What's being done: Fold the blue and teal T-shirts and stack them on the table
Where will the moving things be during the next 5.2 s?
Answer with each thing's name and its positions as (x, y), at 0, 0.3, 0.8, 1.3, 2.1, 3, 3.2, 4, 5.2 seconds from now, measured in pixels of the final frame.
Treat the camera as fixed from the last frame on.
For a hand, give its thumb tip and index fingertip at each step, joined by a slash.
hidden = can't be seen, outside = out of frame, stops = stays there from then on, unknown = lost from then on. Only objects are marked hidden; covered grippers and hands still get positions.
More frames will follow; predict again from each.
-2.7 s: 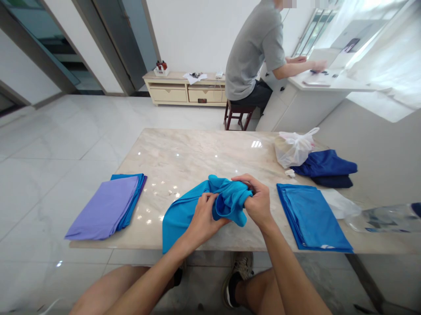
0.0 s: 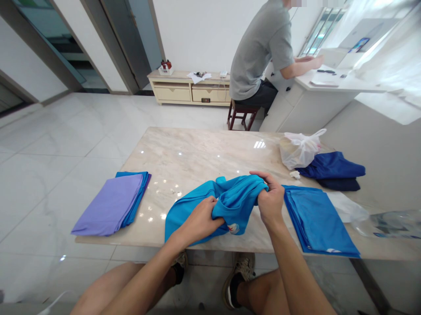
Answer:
teal T-shirt with green logo: (220, 201) (214, 209) (215, 203) (216, 219) (223, 245) (214, 220) (214, 217) stops
right hand: (257, 186)/(249, 174) (264, 185)/(256, 172) (261, 173)/(259, 180) (236, 196)/(241, 206) (252, 200)/(240, 196) (266, 173)/(263, 174) (265, 173)/(262, 174) (257, 184)/(250, 182) (260, 180)/(256, 178)

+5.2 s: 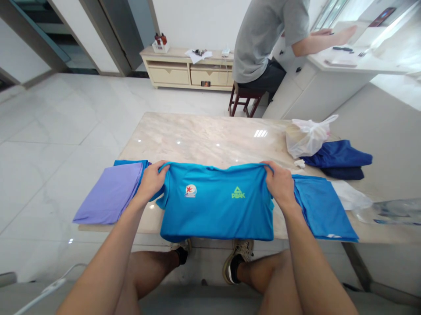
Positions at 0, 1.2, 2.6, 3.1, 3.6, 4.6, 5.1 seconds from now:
teal T-shirt with green logo: (216, 205) (218, 207) (216, 195) (213, 203) (215, 202) (218, 205) (218, 204)
left hand: (170, 168)/(173, 169) (202, 185)/(205, 173) (203, 163)/(198, 152) (207, 182)/(207, 169) (211, 176)/(210, 164) stops
right hand: (266, 170)/(261, 167) (238, 180)/(234, 174) (228, 158)/(235, 150) (223, 181)/(223, 171) (226, 173)/(228, 163) (231, 173)/(230, 172) (237, 169)/(236, 170)

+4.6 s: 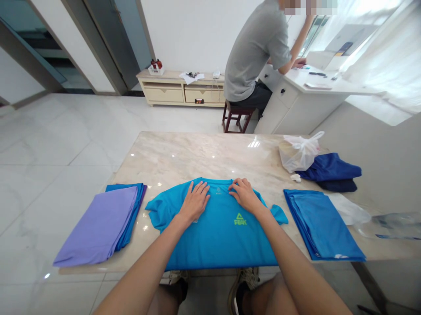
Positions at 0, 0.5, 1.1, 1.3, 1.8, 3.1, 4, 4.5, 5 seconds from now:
teal T-shirt with green logo: (219, 227) (219, 227) (216, 224) (214, 222) (212, 215) (213, 214) (212, 213) (214, 215) (215, 217)
left hand: (209, 196)/(211, 187) (208, 194)/(209, 185) (203, 189)/(201, 175) (202, 183)/(199, 170) (201, 169)/(197, 158) (198, 221)/(193, 203) (202, 224)/(187, 200) (199, 237)/(187, 206) (197, 215)/(188, 212)
right hand: (230, 192)/(229, 190) (236, 187)/(235, 188) (228, 194)/(231, 181) (226, 186)/(230, 174) (223, 172)/(227, 162) (225, 206)/(225, 195) (232, 216)/(237, 193) (236, 220)/(238, 200) (268, 188)/(270, 186)

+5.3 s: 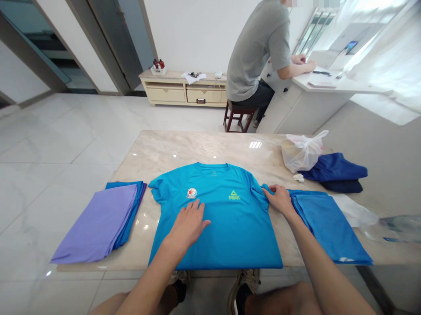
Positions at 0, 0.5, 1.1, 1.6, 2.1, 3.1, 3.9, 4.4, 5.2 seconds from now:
left hand: (207, 221)/(204, 206) (205, 233)/(207, 203) (205, 236)/(205, 203) (205, 236)/(205, 203) (206, 231)/(206, 203) (199, 229)/(196, 211) (204, 234)/(204, 216) (157, 189)/(150, 185) unknown
right hand: (263, 188)/(268, 190) (280, 185)/(286, 184) (268, 186)/(270, 188) (279, 191)/(280, 190) unknown

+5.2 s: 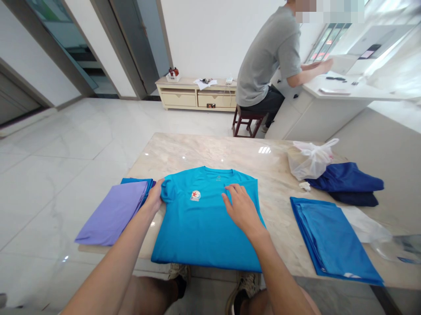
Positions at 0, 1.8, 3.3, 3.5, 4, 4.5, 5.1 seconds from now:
teal T-shirt with green logo: hidden (209, 219) (218, 218) stops
right hand: (223, 194)/(223, 189) (224, 196)/(224, 193) (238, 216)/(234, 211) (238, 214)/(235, 211) (240, 211)/(237, 212) (240, 206)/(237, 207) (230, 198)/(229, 186)

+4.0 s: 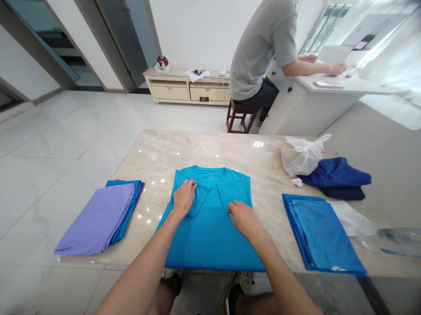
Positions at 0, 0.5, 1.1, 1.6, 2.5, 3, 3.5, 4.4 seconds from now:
teal T-shirt with green logo: (211, 218) (211, 218) (209, 219) (209, 217) (208, 168) (209, 183) stops
left hand: (196, 185)/(196, 186) (198, 189)/(202, 182) (196, 199)/(198, 185) (183, 178)/(180, 169) (182, 128)/(175, 130) (172, 193)/(178, 193) (170, 199)/(173, 201) (192, 214)/(194, 211)
right hand: (233, 212)/(230, 212) (232, 206)/(230, 207) (223, 198)/(222, 185) (237, 185)/(236, 175) (238, 130)/(238, 130) (251, 189)/(245, 188) (252, 198)/(250, 199) (231, 212)/(230, 209)

